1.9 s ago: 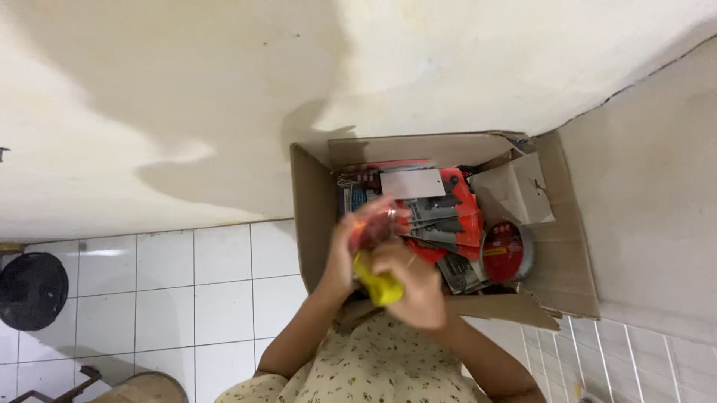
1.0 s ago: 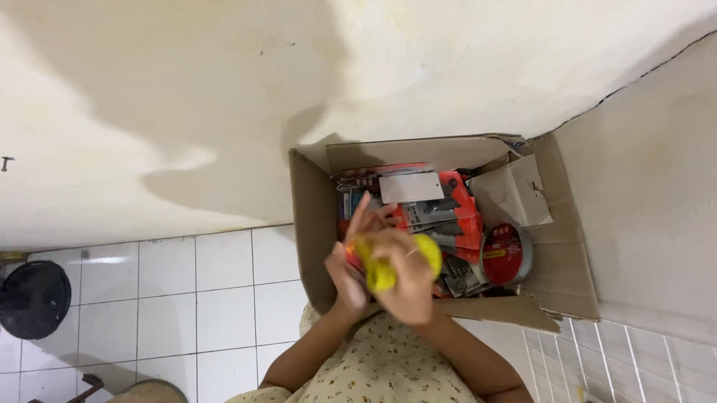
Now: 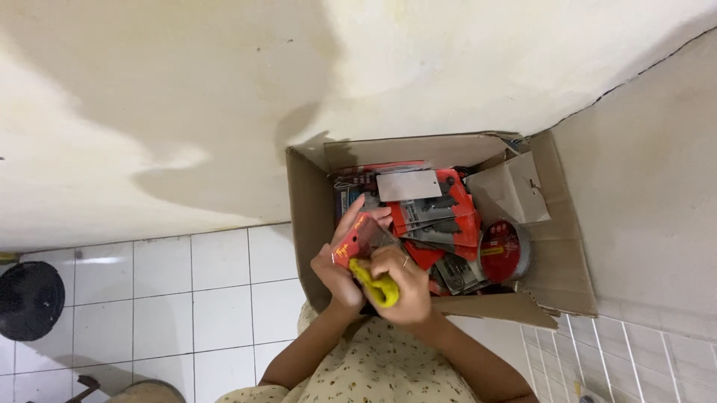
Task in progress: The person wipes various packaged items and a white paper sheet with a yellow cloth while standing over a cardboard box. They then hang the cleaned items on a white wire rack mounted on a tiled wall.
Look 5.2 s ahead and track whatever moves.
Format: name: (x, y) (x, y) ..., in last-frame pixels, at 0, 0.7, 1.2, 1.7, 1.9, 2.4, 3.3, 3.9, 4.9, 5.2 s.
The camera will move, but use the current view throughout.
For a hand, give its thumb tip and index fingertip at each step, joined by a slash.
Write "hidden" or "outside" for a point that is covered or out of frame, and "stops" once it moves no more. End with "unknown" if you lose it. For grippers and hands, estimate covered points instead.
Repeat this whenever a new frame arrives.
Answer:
yellow cloth with black edging: (379, 285) (390, 262) (399, 271) (375, 281) (369, 280) (374, 269) (380, 256) (377, 277) (390, 269) (395, 256)
red blister pack of rollers: (361, 244) (360, 244) (355, 240) (350, 237) (355, 236) (373, 232) (343, 239) (346, 227) (352, 233) (355, 237)
left hand: (328, 240)/(364, 199) (327, 220)/(374, 199) (322, 221)/(361, 193) (317, 229)/(350, 191) (323, 232)/(356, 195) (342, 230)/(390, 207) (312, 226)/(356, 196) (305, 205)/(351, 182) (317, 216)/(356, 189) (316, 221)/(355, 187)
right hand: (364, 278)/(376, 272) (385, 257)/(392, 250) (383, 267)/(387, 258) (362, 273)/(374, 266) (352, 273)/(364, 269) (352, 255)/(362, 250) (362, 258)/(364, 246) (367, 285)/(364, 276) (385, 267)/(387, 255) (391, 250)/(397, 244)

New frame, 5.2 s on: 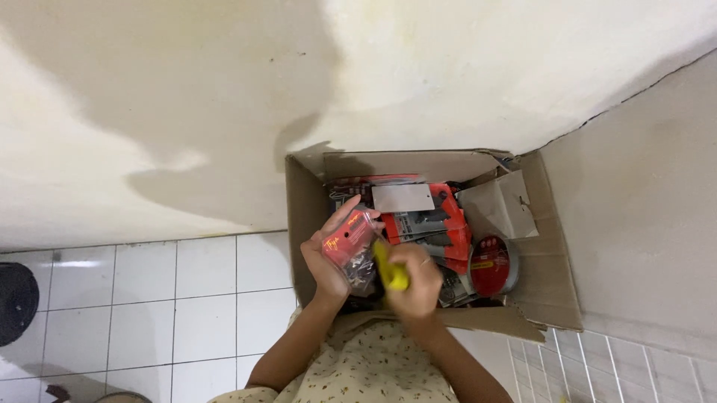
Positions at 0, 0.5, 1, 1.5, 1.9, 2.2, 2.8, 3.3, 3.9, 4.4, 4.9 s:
yellow cloth with black edging: (391, 269) (368, 286) (399, 258) (391, 294) (394, 290) (416, 282) (394, 259) (367, 303) (378, 286) (422, 250) (422, 273)
red blister pack of rollers: (354, 247) (362, 243) (374, 260) (372, 249) (375, 234) (366, 242) (356, 239) (332, 231) (362, 234) (367, 255) (373, 268)
left hand: (317, 229)/(357, 198) (335, 243)/(379, 211) (361, 242)/(390, 215) (346, 230)/(361, 202) (357, 221)/(355, 194) (321, 215)/(363, 195) (336, 229)/(363, 192) (285, 225)/(308, 180) (333, 218)/(365, 192) (340, 227)/(380, 208) (371, 251)/(390, 251)
right hand: (387, 262)/(394, 257) (344, 276)/(362, 277) (392, 239)/(403, 243) (393, 264)/(392, 243) (392, 269)/(398, 263) (389, 275)/(394, 262) (388, 247)/(385, 230) (355, 302)/(351, 280) (353, 297)/(351, 283) (422, 234)/(432, 222) (435, 231)/(436, 223)

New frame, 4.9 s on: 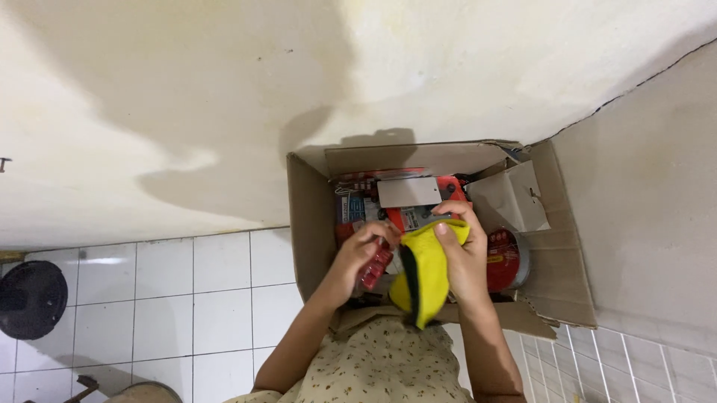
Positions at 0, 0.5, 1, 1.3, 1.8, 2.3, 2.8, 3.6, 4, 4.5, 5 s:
yellow cloth with black edging: (425, 265) (402, 253) (420, 247) (416, 261) (402, 242) (395, 244) (414, 251) (401, 236) (409, 235) (436, 251) (415, 252)
red blister pack of rollers: (375, 262) (371, 257) (367, 252) (364, 250) (354, 248) (354, 242) (354, 237) hidden hidden (378, 249) (374, 250)
left hand: (372, 244)/(392, 244) (379, 243)/(387, 223) (399, 262)/(399, 233) (386, 256)/(391, 246) (383, 259)/(379, 228) (365, 236)/(369, 228) (368, 240)/(371, 219) (378, 244)/(381, 221) (404, 264)/(387, 228) (357, 233)/(386, 207) (337, 238)/(381, 206)
right hand: (437, 223)/(438, 215) (403, 264)/(410, 217) (426, 247)/(428, 223) (416, 253)/(414, 241) (419, 249)/(411, 225) (410, 280)/(412, 257) (423, 259)/(429, 226) (404, 252)/(426, 224) (387, 266)/(426, 220) (448, 237)/(462, 222) (412, 234)/(423, 229)

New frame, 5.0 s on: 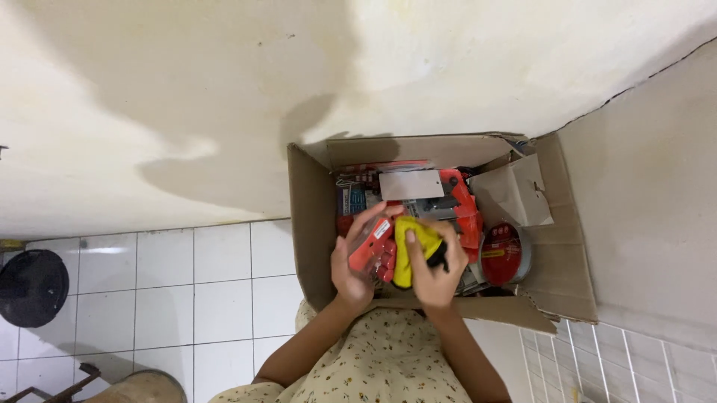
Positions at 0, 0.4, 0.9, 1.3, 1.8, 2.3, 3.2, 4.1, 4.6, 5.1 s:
yellow cloth with black edging: (416, 251) (415, 258) (396, 252) (392, 246) (380, 236) (371, 253) (367, 281) (469, 292) hidden hidden
red blister pack of rollers: (374, 249) (377, 252) (377, 244) (372, 255) (359, 253) (348, 247) (330, 230) (362, 302) (433, 364) outside
left hand: (337, 237)/(382, 204) (342, 237)/(393, 206) (357, 258)/(385, 203) (353, 248)/(394, 212) (331, 215)/(379, 203) (342, 215)/(382, 207) (295, 221)/(316, 179) (348, 280)/(376, 264) unknown
right hand: (413, 232)/(424, 227) (414, 234)/(419, 232) (400, 228)/(401, 226) (391, 237)/(400, 229) (378, 256)/(375, 248) (368, 274)/(354, 274) (381, 283)/(380, 261) (447, 327)/(453, 305) (428, 397)/(427, 372) outside

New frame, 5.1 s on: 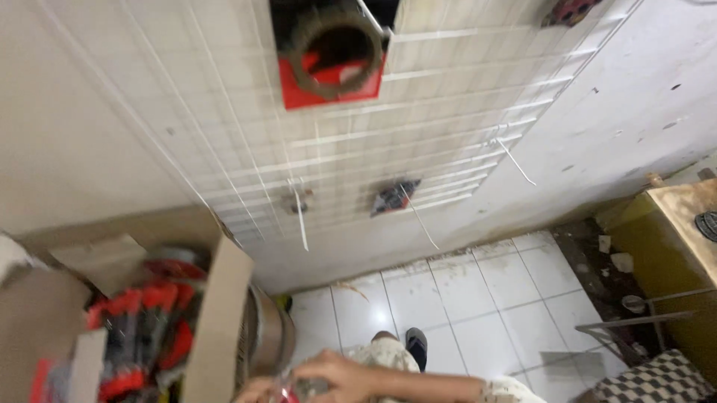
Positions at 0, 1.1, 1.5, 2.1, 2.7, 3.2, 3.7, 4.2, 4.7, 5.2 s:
red blister pack of rollers: (291, 393) (650, 123) (703, 10) outside outside hidden hidden hidden hidden hidden
left hand: (286, 397)/(281, 385) (677, 100)/(661, 96) outside outside outside (472, 167)/(502, 162) outside outside outside outside
right hand: (310, 401)/(302, 389) (671, 123)/(659, 109) outside outside outside unknown

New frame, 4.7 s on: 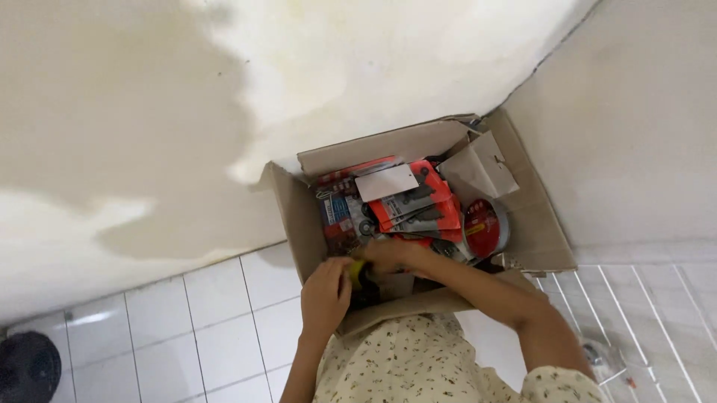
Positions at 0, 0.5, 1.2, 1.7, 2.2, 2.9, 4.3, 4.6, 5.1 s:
yellow cloth with black edging: (360, 275) (398, 250) (401, 265) (409, 269) (381, 260) (373, 253) (412, 275) (428, 279) (448, 289)
left hand: (347, 275)/(348, 262) (395, 275)/(372, 229) (385, 257)/(380, 231) (392, 278)/(378, 243) (357, 249)/(339, 264) (362, 249)/(351, 242) (393, 274)/(385, 261) (428, 281)/(428, 258) (421, 300)/(438, 305)
right hand: (374, 275)/(352, 259) (407, 230)/(402, 239) (413, 268)/(417, 249) (409, 240)/(415, 247) (396, 261)/(389, 253) (386, 263)/(390, 249) (456, 262)/(449, 214) (429, 282)/(421, 265) (463, 312)/(432, 277)

